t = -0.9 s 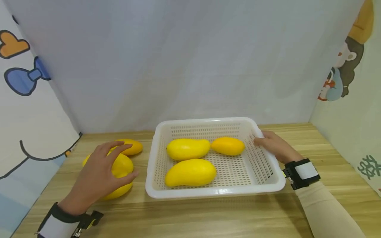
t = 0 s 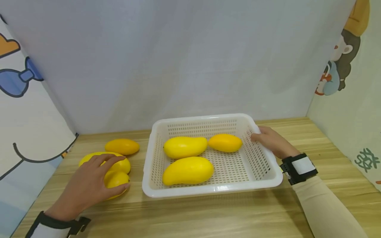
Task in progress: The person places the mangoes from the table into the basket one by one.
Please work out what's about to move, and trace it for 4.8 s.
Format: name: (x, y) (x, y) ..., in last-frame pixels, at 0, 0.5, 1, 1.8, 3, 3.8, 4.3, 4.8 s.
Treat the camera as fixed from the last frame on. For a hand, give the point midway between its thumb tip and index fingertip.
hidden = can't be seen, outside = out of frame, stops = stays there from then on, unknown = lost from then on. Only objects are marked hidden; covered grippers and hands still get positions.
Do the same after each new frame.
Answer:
large yellow mango: (104, 186) (104, 186) (106, 187) (111, 195) (111, 189) (107, 175) (108, 171) (117, 164)
left hand: (128, 170) (125, 175) (126, 177) (132, 180) (126, 180) (123, 164) (125, 161) (133, 154)

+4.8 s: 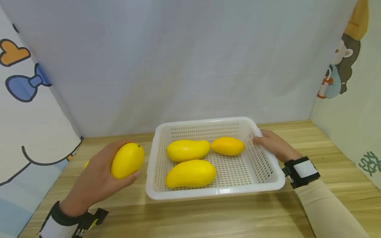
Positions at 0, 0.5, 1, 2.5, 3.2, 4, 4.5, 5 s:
large yellow mango: (122, 165) (134, 161) (144, 161) (188, 139) (211, 134) (234, 129) (236, 134) (238, 148)
left hand: (137, 156) (148, 153) (157, 153) (196, 133) (217, 129) (240, 125) (243, 132) (247, 145)

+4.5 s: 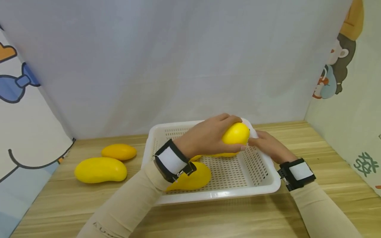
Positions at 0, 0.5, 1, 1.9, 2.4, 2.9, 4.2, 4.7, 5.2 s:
large yellow mango: (231, 136) (233, 150) (235, 163) (236, 169) (237, 172) (237, 174) (236, 175) stops
left hand: (238, 134) (242, 147) (244, 160) (243, 168) (244, 172) (243, 173) (242, 175) (240, 177) (239, 179)

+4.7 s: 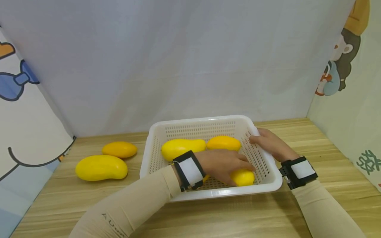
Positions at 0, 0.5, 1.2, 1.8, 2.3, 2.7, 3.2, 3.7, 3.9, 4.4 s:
left hand: (241, 175) (240, 177) (240, 175) (241, 173) (244, 168) (245, 155) (238, 139) (229, 127) (226, 124) (216, 117)

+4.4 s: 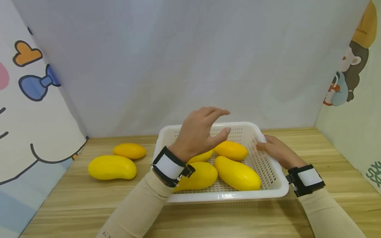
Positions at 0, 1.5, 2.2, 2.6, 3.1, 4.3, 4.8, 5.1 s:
left hand: (225, 121) (185, 121) (161, 124) (152, 128) (142, 139) (129, 156) (128, 160) (128, 161)

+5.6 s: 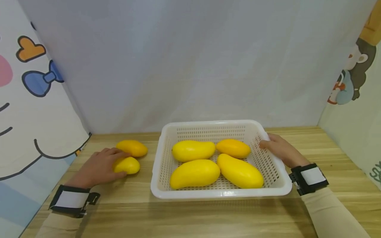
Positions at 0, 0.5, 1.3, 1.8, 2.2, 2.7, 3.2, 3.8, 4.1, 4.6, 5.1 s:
large yellow mango: (117, 167) (120, 170) (122, 174) (123, 175) (122, 171) (121, 164) (124, 156) (128, 149) (134, 145) (141, 141) (143, 142)
left hand: (130, 162) (132, 164) (136, 166) (137, 167) (136, 163) (134, 156) (134, 150) (138, 145) (143, 142) (152, 138) (155, 138)

